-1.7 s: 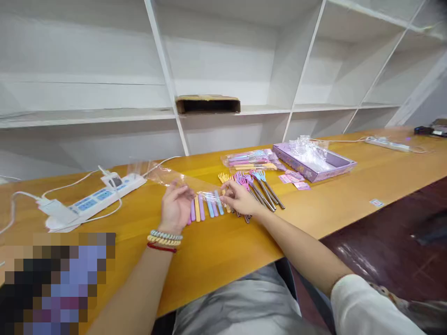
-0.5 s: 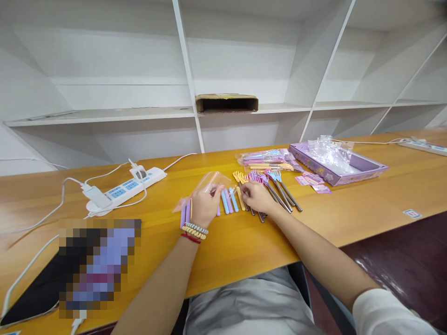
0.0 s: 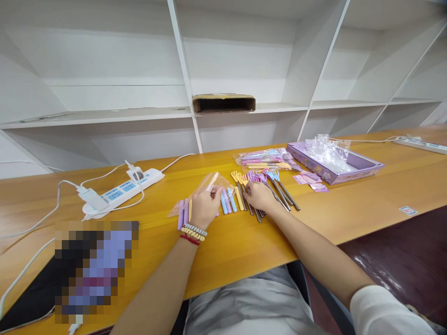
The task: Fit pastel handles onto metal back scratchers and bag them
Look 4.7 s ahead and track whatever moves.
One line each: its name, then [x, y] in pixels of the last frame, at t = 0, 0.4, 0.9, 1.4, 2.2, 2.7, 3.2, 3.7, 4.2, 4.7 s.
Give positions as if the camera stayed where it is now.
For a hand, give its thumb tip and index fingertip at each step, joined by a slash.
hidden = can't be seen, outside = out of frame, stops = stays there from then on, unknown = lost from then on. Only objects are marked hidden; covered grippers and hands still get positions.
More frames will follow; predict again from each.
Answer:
clear plastic bag: [203, 191] [201, 188] [201, 189] [204, 188] [219, 190] [212, 199] [196, 187] stops
metal back scratcher with yellow claw: [243, 184] [243, 184] [244, 185] [244, 186] [241, 174] [246, 174] [249, 186] [246, 183] [231, 187] [234, 192]
left hand: [221, 189]/[222, 192] [221, 189]/[219, 193] [222, 190]/[221, 195] [223, 191]/[222, 196] [221, 199]/[224, 203] [212, 186]/[208, 202] [199, 192]/[193, 195] [237, 198]/[236, 192] [219, 191]/[220, 188] [228, 197]/[231, 193]
right hand: [246, 193]/[247, 191] [245, 193]/[248, 195] [245, 193]/[248, 196] [245, 191]/[250, 195] [244, 182]/[242, 181] [245, 179]/[246, 186] [244, 178]/[250, 189] [243, 185]/[239, 188] [241, 184]/[244, 186] [238, 190]/[241, 191]

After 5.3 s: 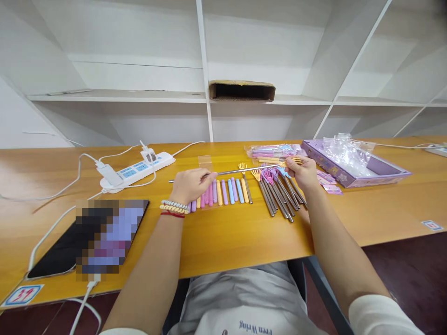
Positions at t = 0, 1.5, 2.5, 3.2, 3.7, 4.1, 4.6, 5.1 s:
metal back scratcher with yellow claw: [251, 169] [236, 169] [245, 178] [262, 184] [269, 213] [256, 205] [236, 168] [236, 190]
right hand: [286, 160]/[287, 161] [289, 161]/[293, 162] [258, 168]/[259, 168] [367, 167]/[367, 169] [340, 187]/[344, 195] [269, 203]/[267, 204] [258, 156]/[256, 162] [350, 178]/[345, 183]

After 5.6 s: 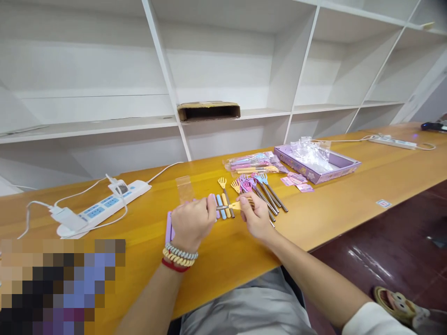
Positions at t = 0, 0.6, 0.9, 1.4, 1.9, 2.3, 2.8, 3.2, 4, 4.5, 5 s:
metal back scratcher with yellow claw: [226, 207] [231, 186] [233, 185] [261, 174] [252, 178] [250, 178] [260, 172] [255, 175] [250, 183] [238, 192] [235, 193]
pastel yellow handle: [226, 204] [226, 204] [226, 204] [226, 204] [225, 209] [221, 201] [229, 192] [230, 193] [220, 196] [211, 203] [210, 202]
left hand: [208, 199]/[202, 213] [211, 197]/[211, 201] [215, 196]/[216, 203] [238, 224]/[230, 195] [232, 224]/[230, 210] [226, 210]/[225, 211] [226, 200]/[228, 197] [223, 201]/[228, 194] [219, 200]/[220, 196] [216, 204]/[217, 203] [216, 202]/[214, 203]
right hand: [244, 197]/[241, 201] [244, 173]/[244, 178] [243, 172]/[242, 177] [256, 161]/[258, 178] [245, 169]/[251, 184] [246, 169]/[247, 186] [265, 160]/[258, 173] [254, 165]/[255, 175] [283, 156]/[274, 162] [251, 175]/[250, 174] [242, 189]/[245, 187]

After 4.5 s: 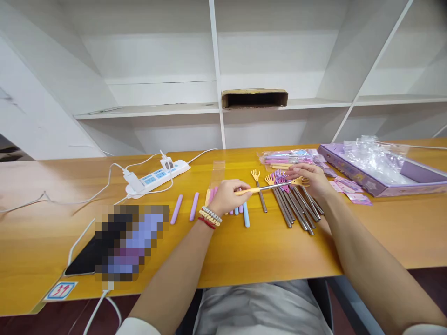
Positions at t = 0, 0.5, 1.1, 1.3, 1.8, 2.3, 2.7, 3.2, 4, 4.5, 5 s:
clear plastic bag: [217, 177] [217, 177] [217, 177] [217, 177] [217, 177] [217, 177] [217, 177] [226, 171] [228, 178] [290, 174] [287, 175]
metal back scratcher with yellow claw: [276, 185] [273, 185] [275, 177] [277, 174] [291, 162] [314, 158] [315, 160] [314, 161] [300, 164] [298, 164] [321, 160]
pastel yellow handle: [248, 191] [248, 190] [258, 186] [261, 186] [283, 184] [312, 179] [314, 181] [320, 177] hidden hidden [302, 183]
left hand: [252, 193]/[252, 192] [251, 191]/[249, 191] [259, 188]/[256, 191] [263, 187]/[262, 188] [250, 191]/[246, 186] [250, 197]/[242, 189] [249, 197]/[242, 189] [243, 191]/[232, 187] [225, 184]/[223, 184] [257, 190]/[262, 188] [261, 199]/[258, 189]
right hand: [294, 169]/[291, 169] [281, 183]/[283, 181] [293, 169]/[287, 163] [268, 184]/[265, 184] [285, 168]/[280, 170] [311, 158]/[306, 163] [311, 161]/[309, 162] [311, 165]/[308, 166] [301, 169]/[298, 171] [286, 167]/[286, 169] [300, 165]/[308, 149]

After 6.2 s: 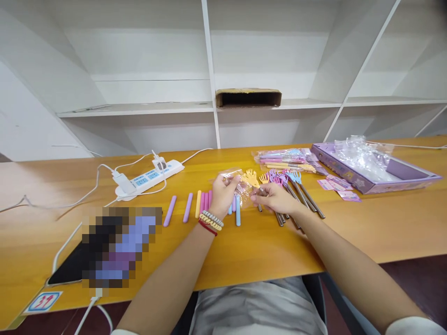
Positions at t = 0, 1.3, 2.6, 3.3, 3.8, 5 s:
clear plastic bag: [234, 181] [223, 175] [207, 175] [208, 170] [228, 166] [234, 160]
metal back scratcher with yellow claw: [260, 187] [256, 183] [232, 177] [224, 175] [228, 165] [234, 160]
pastel yellow handle: hidden hidden [252, 185] [246, 184] [243, 185] [245, 179]
left hand: [240, 177]/[234, 175] [241, 175]/[238, 175] [228, 171]/[227, 175] [238, 176]/[239, 180] [259, 197]/[258, 196] [256, 188]/[249, 177]
right hand: [252, 197]/[255, 202] [260, 187]/[258, 183] [259, 194]/[259, 189] [258, 195]/[258, 187] [256, 204]/[253, 185] [257, 199]/[252, 175]

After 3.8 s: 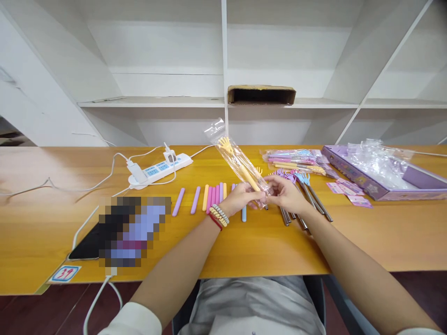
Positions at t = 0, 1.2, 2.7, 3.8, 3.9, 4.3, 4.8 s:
clear plastic bag: [237, 162] [244, 156] [256, 152] [262, 155] stops
metal back scratcher with yellow claw: [237, 161] [244, 156] [257, 155] [262, 161] stops
pastel yellow handle: [251, 181] [253, 176] [259, 178] [263, 182] stops
left hand: [267, 195]/[266, 194] [264, 186]/[258, 174] [267, 194]/[266, 178] [263, 197]/[265, 188] stops
right hand: [263, 201]/[261, 182] [264, 197]/[261, 172] [264, 194]/[269, 191] [266, 199]/[267, 199] [267, 199]/[266, 199] stops

